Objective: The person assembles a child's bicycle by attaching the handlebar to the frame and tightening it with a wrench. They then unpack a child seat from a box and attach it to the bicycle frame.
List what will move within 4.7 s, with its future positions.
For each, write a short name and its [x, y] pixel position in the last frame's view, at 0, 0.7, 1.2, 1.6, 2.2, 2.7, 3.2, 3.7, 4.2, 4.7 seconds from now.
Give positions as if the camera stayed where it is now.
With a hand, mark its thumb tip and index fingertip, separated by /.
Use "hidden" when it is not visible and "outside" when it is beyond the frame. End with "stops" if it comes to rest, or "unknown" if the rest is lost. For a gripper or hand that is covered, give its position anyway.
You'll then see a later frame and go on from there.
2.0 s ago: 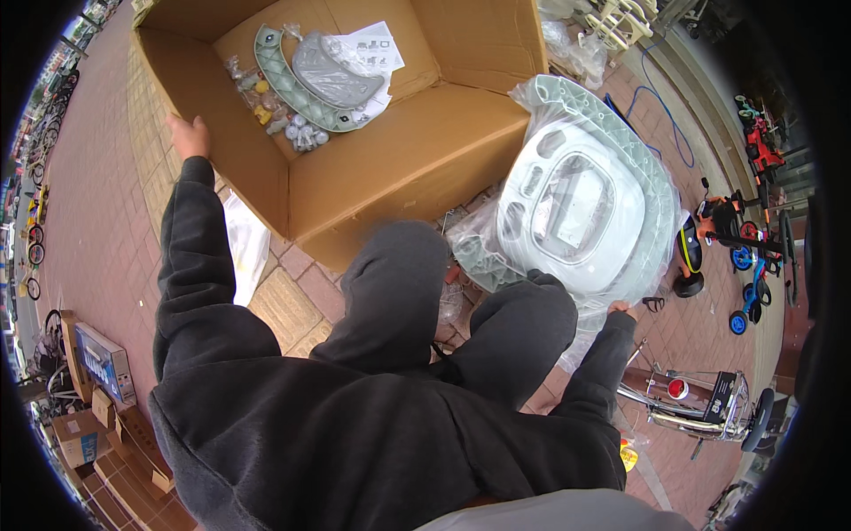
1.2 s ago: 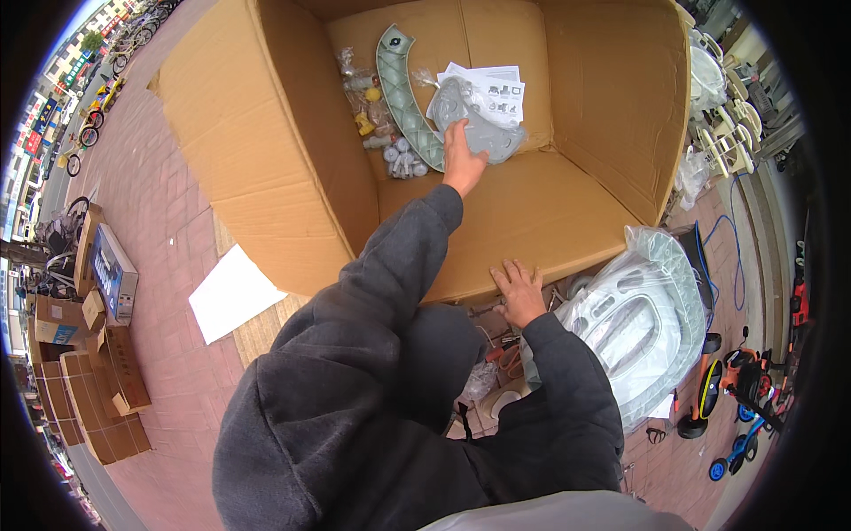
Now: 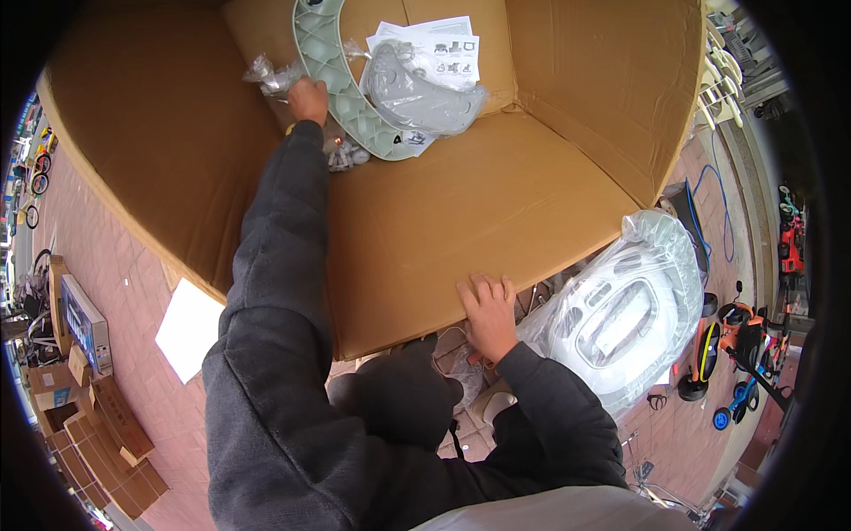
large cardboard box: [406, 139] [414, 147] [407, 142] [407, 129] [405, 133] [402, 155] [395, 180] [438, 151] [404, 107] [362, 92]
curved mint green plastic piece: [339, 93] [741, 262] [649, 374] stops
clear bag of yellow toy parts: [282, 86] [696, 215] [609, 338] [609, 338] [609, 338] [609, 338] hidden hidden hidden hidden
bagged gray toy tray with buttons: [419, 96] [419, 96] [419, 96] [419, 96] [417, 108] [490, 139] [622, 295] [614, 333] stops
bag of small gray wheels: [346, 154] [346, 154] [329, 144] [349, 149] [356, 137] [523, 223] hidden hidden hidden hidden
white instruction sheets: [439, 56] [439, 56] [439, 56] [439, 56] [439, 56] [439, 56] [439, 56] [412, 96] [414, 92] [404, 85]
left hand: [320, 81]/[312, 86] [735, 276]/[730, 266] [359, 125]/[345, 114] [341, 129]/[327, 123] [348, 98]/[352, 84] [554, 170]/[556, 174] [672, 394]/[686, 370] [270, 198]/[214, 190] [198, 174]/[202, 164] [286, 207]/[260, 166]
right hand: [473, 315]/[463, 282] [450, 291]/[451, 266] [464, 308]/[456, 277] [463, 315]/[449, 283] [456, 317]/[444, 287] [474, 309]/[474, 261] [646, 364]/[644, 338] [529, 239]/[522, 256] [534, 167]/[549, 157] outside

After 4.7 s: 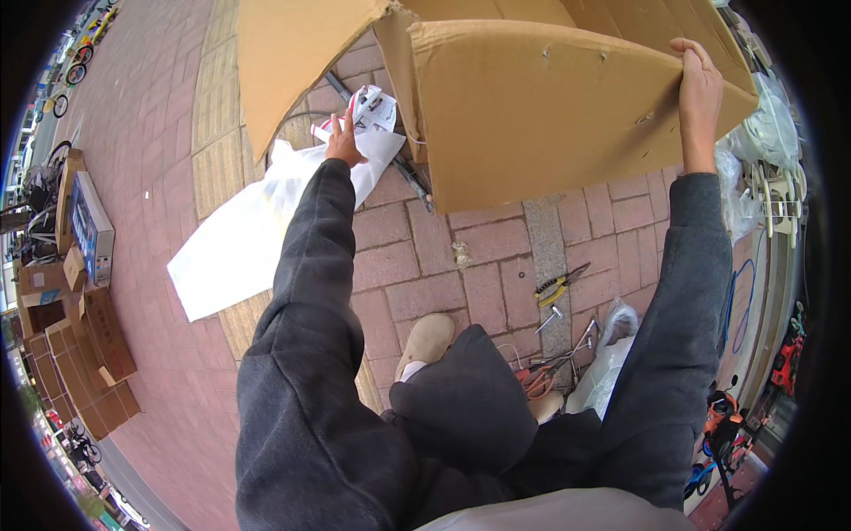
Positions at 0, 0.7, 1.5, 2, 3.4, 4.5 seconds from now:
large cardboard box: [532, 86] [541, 44] [658, 125] [638, 132] outside outside
white instruction sheets: [542, 85] [541, 69] [609, 151] [614, 129] hidden hidden
long white plastic bag: [253, 239] [224, 274] [639, 60] [550, 155] hidden hidden
crumpled printed paper: [366, 113] [196, 221] [548, 131] [527, 181] hidden hidden
left hand: [365, 163]/[349, 109] [207, 231]/[205, 228] [556, 181]/[562, 168] [371, 11]/[363, 5] [123, 183]/[102, 172] [672, 365]/[673, 356]
right hand: [690, 52]/[676, 44] [624, 131]/[651, 104] [573, 284]/[604, 258] [642, 263]/[657, 267] outside [610, 399]/[624, 395]

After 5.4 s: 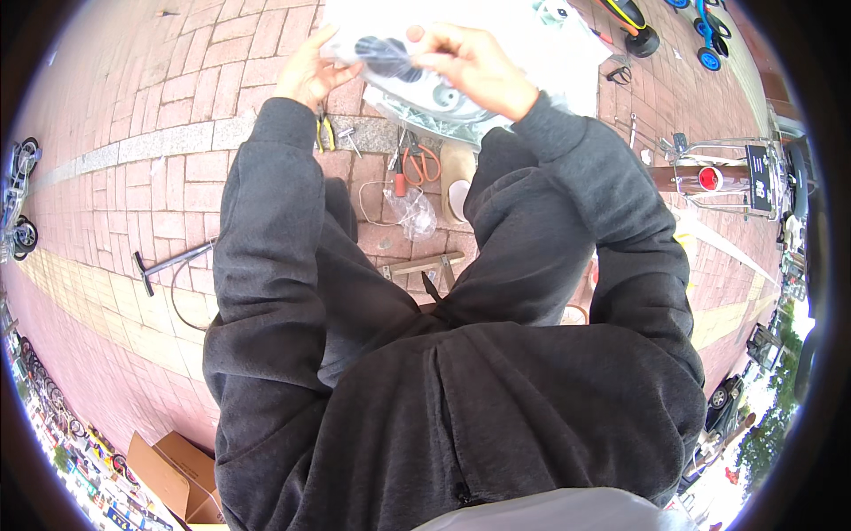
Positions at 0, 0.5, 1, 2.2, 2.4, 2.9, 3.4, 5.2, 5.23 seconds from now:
white and mint baby walker frame with seat: [465, 60] [465, 60] [465, 60] [488, 58] [491, 51] [474, 57] [479, 45] [365, 158] [370, 159]
large clear plastic bag: [465, 60] [465, 60] [465, 60] [478, 52] [481, 46] [468, 58] [473, 30] [351, 104] [355, 104]
clear bag of yellow toy parts: hidden hidden [481, 64] [486, 173] [481, 170] [481, 170] hidden hidden hidden
bagged gray toy tray with buttons: [406, 66] [373, 189] [394, 192] [385, 185] stops
bag of small gray wheels: hidden hidden [512, 104] [534, 122] [531, 116] [542, 110] [597, 131] [588, 186] [588, 186]
left hand: [339, 26]/[343, 36] [343, 165]/[335, 148] [362, 166]/[366, 146] [388, 43]/[392, 50] [390, 43]/[395, 47] outside outside outside outside
right hand: [426, 63]/[430, 69] [478, 92]/[479, 86] [517, 115]/[534, 91] [515, 173]/[515, 174] [534, 138]/[551, 124] [571, 117]/[569, 117] [637, 143]/[634, 144] [413, 272]/[422, 177] [417, 285]/[424, 186]

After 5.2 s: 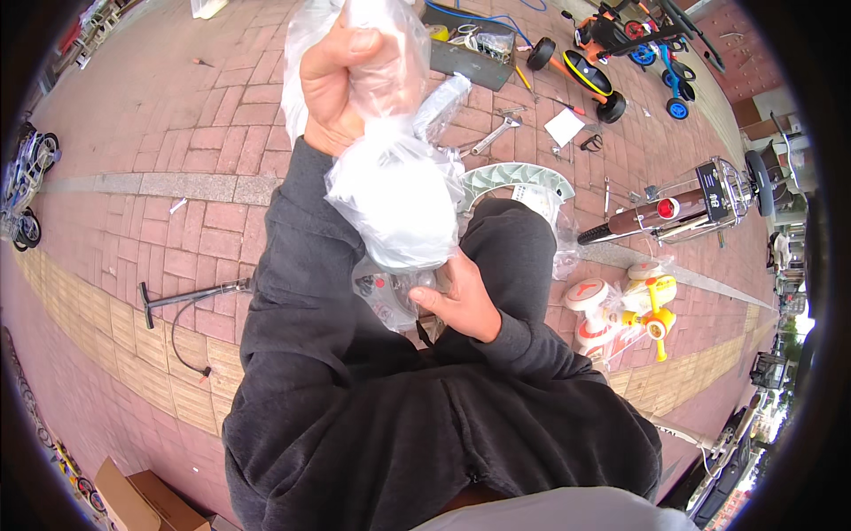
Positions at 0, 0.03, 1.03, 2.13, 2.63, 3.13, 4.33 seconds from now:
white and mint baby walker frame with seat: [392, 186] [396, 187] [468, 206] [453, 213] [457, 206] stops
large clear plastic bag: [386, 153] [389, 152] [499, 209] [482, 218] stops
left hand: [333, 41]/[359, 17] [350, 46]/[378, 19] [534, 233]/[557, 192] [505, 241]/[507, 222] [501, 241]/[505, 226] [492, 247]/[499, 237] [494, 250]/[505, 236]
right hand: [417, 283]/[424, 218] [420, 293]/[425, 225] [570, 166]/[566, 118] [526, 244]/[522, 225] [521, 245]/[518, 228] [525, 234]/[522, 219] [523, 244]/[520, 195]

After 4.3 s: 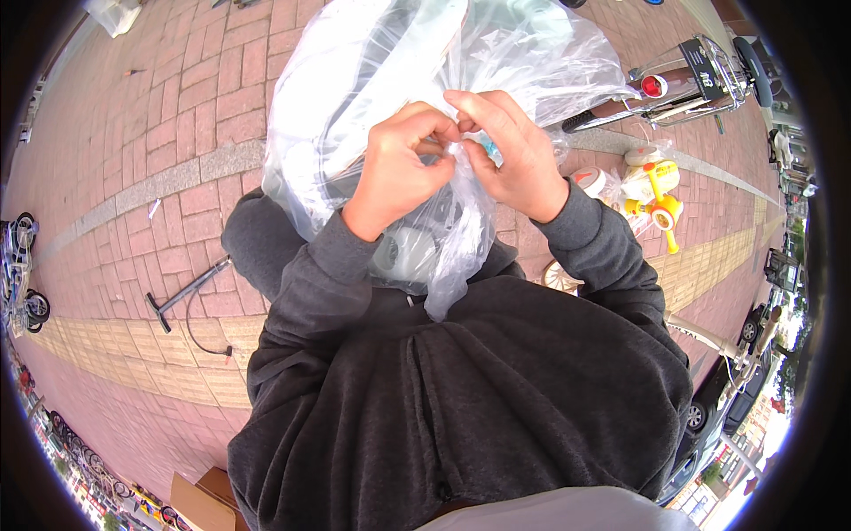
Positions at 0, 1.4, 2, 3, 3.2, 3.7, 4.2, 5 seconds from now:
white and mint baby walker frame with seat: [392, 119] [385, 119] [389, 112] [390, 116] [385, 117] [315, 129] [282, 95] [285, 71]
large clear plastic bag: [425, 119] [418, 117] [417, 108] [400, 121] [397, 127] [333, 140] [298, 105] [285, 71]
left hand: [446, 155]/[455, 137] [450, 151]/[452, 143] [427, 152]/[438, 115] [413, 208]/[396, 177] [417, 261]/[388, 246] [376, 291]/[369, 261] [368, 196]/[362, 192] [334, 134]/[349, 134]
right hand: [478, 141]/[451, 87] [486, 133]/[486, 125] [487, 124]/[486, 133] [468, 105]/[467, 84] [450, 47]/[432, 45] outside outside [293, 90]/[299, 94]

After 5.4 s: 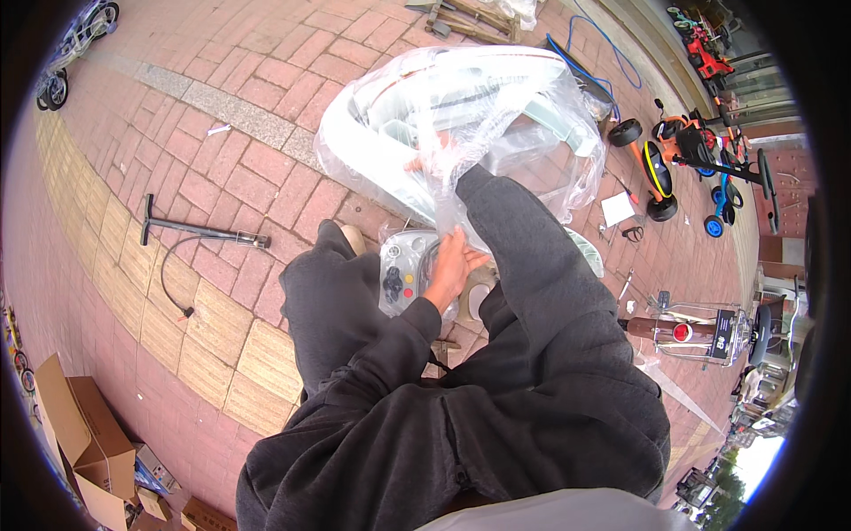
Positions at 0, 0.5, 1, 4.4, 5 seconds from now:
white and mint baby walker frame with seat: [459, 133] [481, 150] [499, 168] [586, 299] [586, 299]
large clear plastic bag: [459, 133] [474, 144] [498, 168] [678, 159] hidden
left hand: [456, 227]/[465, 231] [315, 195]/[304, 198] [407, 175]/[416, 173] unknown
right hand: [411, 169]/[423, 146] [567, 201]/[581, 194] [590, 228]/[593, 228] [704, 167]/[710, 102] [756, 416]/[754, 418]

